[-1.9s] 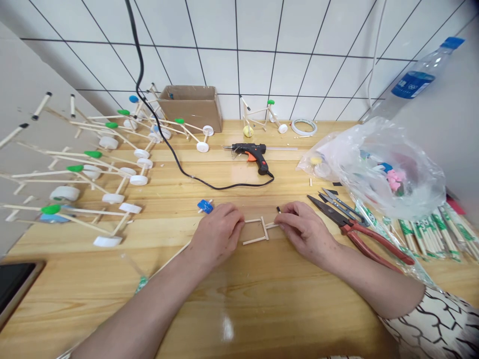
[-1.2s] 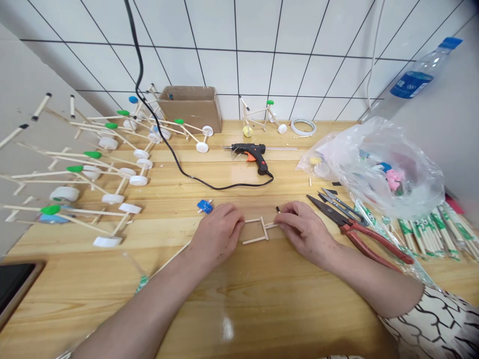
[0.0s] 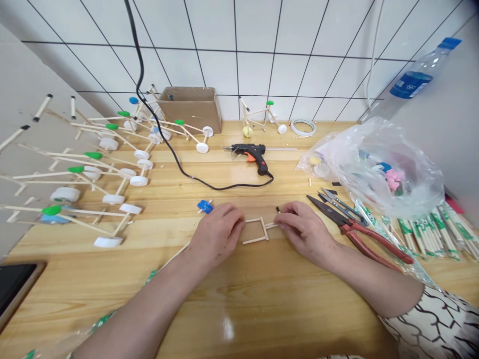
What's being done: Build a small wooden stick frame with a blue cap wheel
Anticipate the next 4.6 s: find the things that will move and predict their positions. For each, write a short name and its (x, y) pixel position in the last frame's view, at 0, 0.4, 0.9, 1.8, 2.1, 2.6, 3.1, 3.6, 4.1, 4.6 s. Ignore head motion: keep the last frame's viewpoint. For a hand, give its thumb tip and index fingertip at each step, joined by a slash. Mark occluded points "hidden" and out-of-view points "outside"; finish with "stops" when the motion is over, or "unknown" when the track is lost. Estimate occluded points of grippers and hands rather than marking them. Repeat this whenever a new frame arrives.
left hand: (241, 221)/(243, 224) (249, 241)/(249, 248) (248, 239)/(250, 248) (248, 240)/(250, 248) (249, 241)/(251, 249) (248, 241)/(251, 249) (248, 240)/(251, 249) (248, 239)/(249, 245) (238, 221)/(240, 228) (237, 222)/(240, 229)
right hand: (282, 223)/(273, 224) (282, 224)/(273, 223) (282, 223)/(273, 222) (282, 223)/(273, 223) (280, 226)/(274, 224) (276, 239)/(274, 223) stops

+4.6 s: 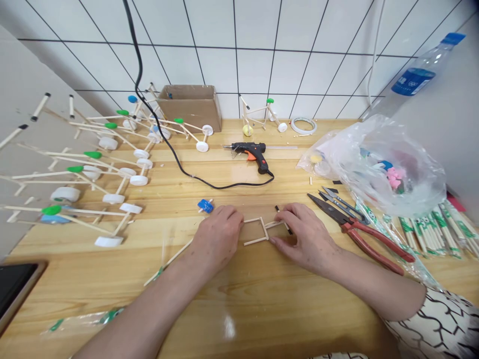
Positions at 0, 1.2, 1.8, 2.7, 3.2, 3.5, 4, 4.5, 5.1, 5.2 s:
left hand: (238, 221)/(240, 228) (239, 221)/(241, 226) (232, 217)/(238, 214) (227, 212)/(235, 211) (232, 222)/(242, 218) (227, 224)/(238, 221) (232, 228)/(237, 231) stops
right hand: (275, 237)/(275, 223) (275, 237)/(276, 223) (289, 226)/(283, 216) (302, 235)/(295, 238) (304, 229)/(294, 231) (303, 229)/(292, 231) (304, 229)/(294, 228) (300, 229)/(291, 231) stops

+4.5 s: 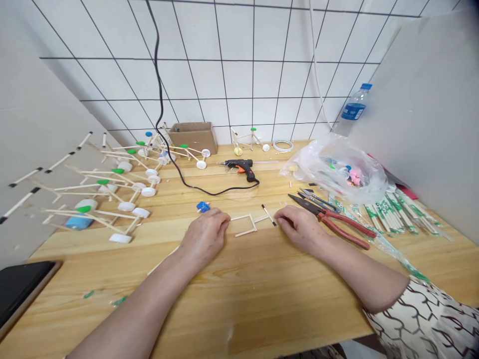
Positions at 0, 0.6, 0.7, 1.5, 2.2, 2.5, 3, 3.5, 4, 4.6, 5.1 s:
blue bottle cap wheel with axle: (203, 206) (203, 206) (203, 206) (203, 206) (203, 206) (203, 206) (202, 207) (223, 220) (229, 228) (231, 231) (232, 226)
left hand: (225, 221)/(230, 226) (225, 221)/(231, 225) (225, 221)/(231, 225) (225, 221)/(231, 224) (197, 201)/(200, 198) (192, 199)/(195, 199) (208, 211)/(206, 205) (222, 224)/(232, 216) (223, 230)/(241, 228) (224, 231)/(245, 229) (232, 232)/(244, 225)
right hand: (282, 219)/(275, 223) (281, 221)/(273, 223) (281, 221)/(273, 223) (281, 222)/(273, 224) (285, 214)/(277, 216) (286, 212)/(279, 213) (284, 214)/(278, 216) (284, 215)/(277, 217) stops

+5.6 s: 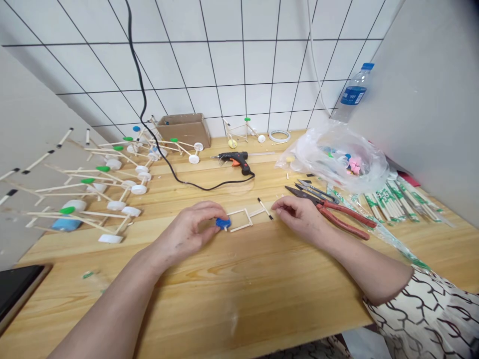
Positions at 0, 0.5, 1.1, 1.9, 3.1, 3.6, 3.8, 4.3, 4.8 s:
left hand: (218, 226)/(231, 223) (219, 227)/(228, 223) (218, 224)/(227, 223) (218, 223)/(229, 221) (223, 218)/(227, 221) stops

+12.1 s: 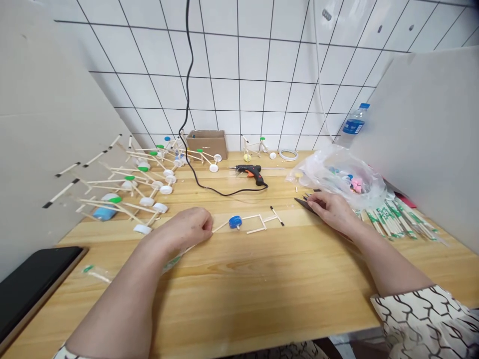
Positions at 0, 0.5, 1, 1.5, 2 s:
long wooden stick: (216, 230) (216, 230) (214, 232) (210, 199) (275, 215)
left hand: (207, 232)/(205, 238) (202, 212)/(203, 216) (206, 238)/(206, 243) (200, 208)/(202, 208) (257, 218)/(257, 221)
right hand: (310, 202)/(307, 205) (306, 205)/(303, 208) (304, 208)/(299, 211) (304, 208)/(299, 212) (295, 220)/(289, 210)

